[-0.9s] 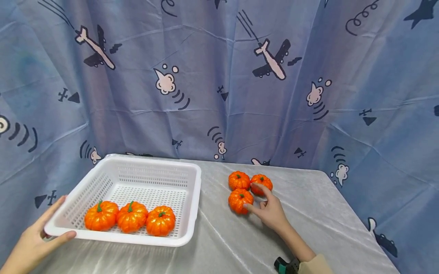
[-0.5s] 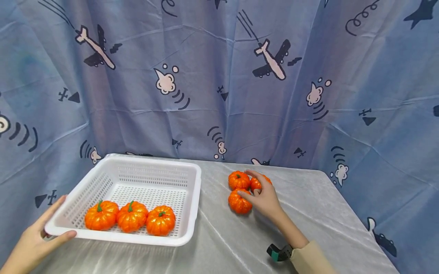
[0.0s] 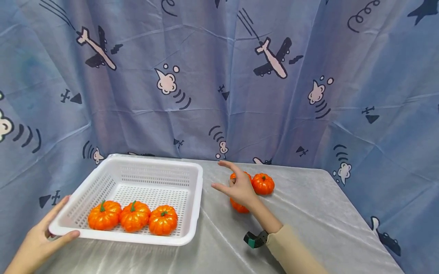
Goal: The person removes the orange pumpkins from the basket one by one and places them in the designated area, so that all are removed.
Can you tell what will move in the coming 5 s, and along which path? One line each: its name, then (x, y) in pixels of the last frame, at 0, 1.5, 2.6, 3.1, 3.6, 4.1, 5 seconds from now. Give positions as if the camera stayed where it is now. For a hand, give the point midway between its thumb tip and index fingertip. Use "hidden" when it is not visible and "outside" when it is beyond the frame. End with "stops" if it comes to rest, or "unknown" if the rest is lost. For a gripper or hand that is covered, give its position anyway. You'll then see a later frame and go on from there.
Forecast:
small orange pumpkin: (163, 220) (163, 220) (164, 222) (163, 222) (160, 223) (157, 210) (196, 185)
right hand: (222, 173) (156, 167) (170, 217) (173, 218) (170, 218) (168, 206) (207, 183)

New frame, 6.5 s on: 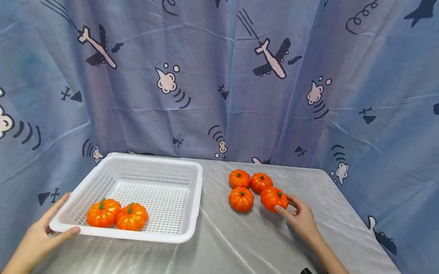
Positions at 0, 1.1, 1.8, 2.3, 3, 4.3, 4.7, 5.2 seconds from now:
small orange pumpkin: (274, 200) (266, 206) stops
right hand: (285, 199) (276, 205) (276, 204) (277, 203) (259, 180) (174, 149) (163, 149) (153, 169)

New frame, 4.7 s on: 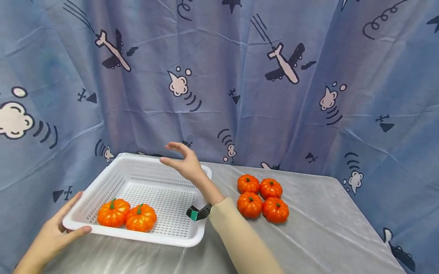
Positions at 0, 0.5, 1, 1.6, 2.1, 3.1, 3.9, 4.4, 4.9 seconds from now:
small orange pumpkin: (141, 218) (141, 218) (141, 218) (141, 218) (141, 219) (141, 220) (140, 209) (153, 196) (178, 189)
right hand: (173, 151) (162, 170) (157, 200) (152, 210) (153, 214) (153, 217) (152, 204) (166, 194) (189, 188)

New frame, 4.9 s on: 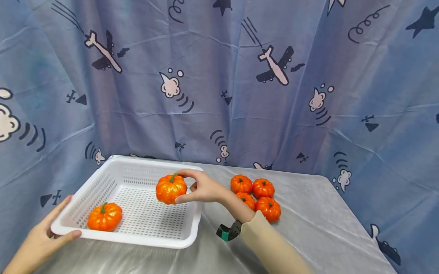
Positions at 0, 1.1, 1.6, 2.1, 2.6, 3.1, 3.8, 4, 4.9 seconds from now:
small orange pumpkin: (171, 190) (229, 196) (247, 212) (253, 222) (248, 230) stops
right hand: (182, 189) (238, 196) (257, 213) (263, 223) (257, 230) (257, 229) (260, 225) (262, 223) (214, 185)

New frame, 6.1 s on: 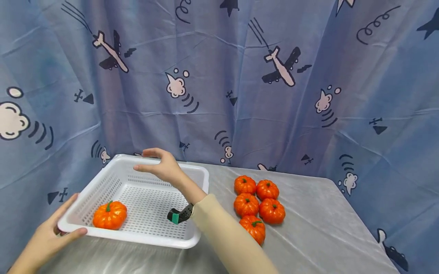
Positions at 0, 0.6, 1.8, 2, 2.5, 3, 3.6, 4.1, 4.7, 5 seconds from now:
small orange pumpkin: (110, 216) (110, 216) (108, 218) (108, 218) (109, 215) (106, 199) (125, 175) (152, 180) (189, 185) (216, 190)
right hand: (147, 161) (136, 194) (124, 215) (124, 216) (125, 211) (123, 197) (142, 175) (169, 181) (204, 186) (231, 192)

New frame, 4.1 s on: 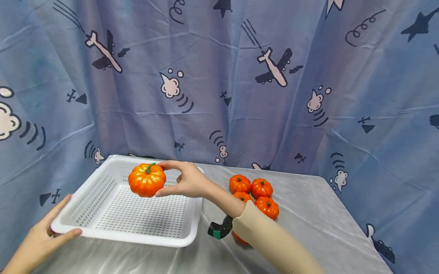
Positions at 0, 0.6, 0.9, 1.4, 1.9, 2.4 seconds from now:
small orange pumpkin: (147, 180) (183, 184) (210, 188) (257, 203) (275, 224) (276, 234)
right hand: (164, 180) (198, 185) (225, 191) (271, 206) (289, 226) (291, 235)

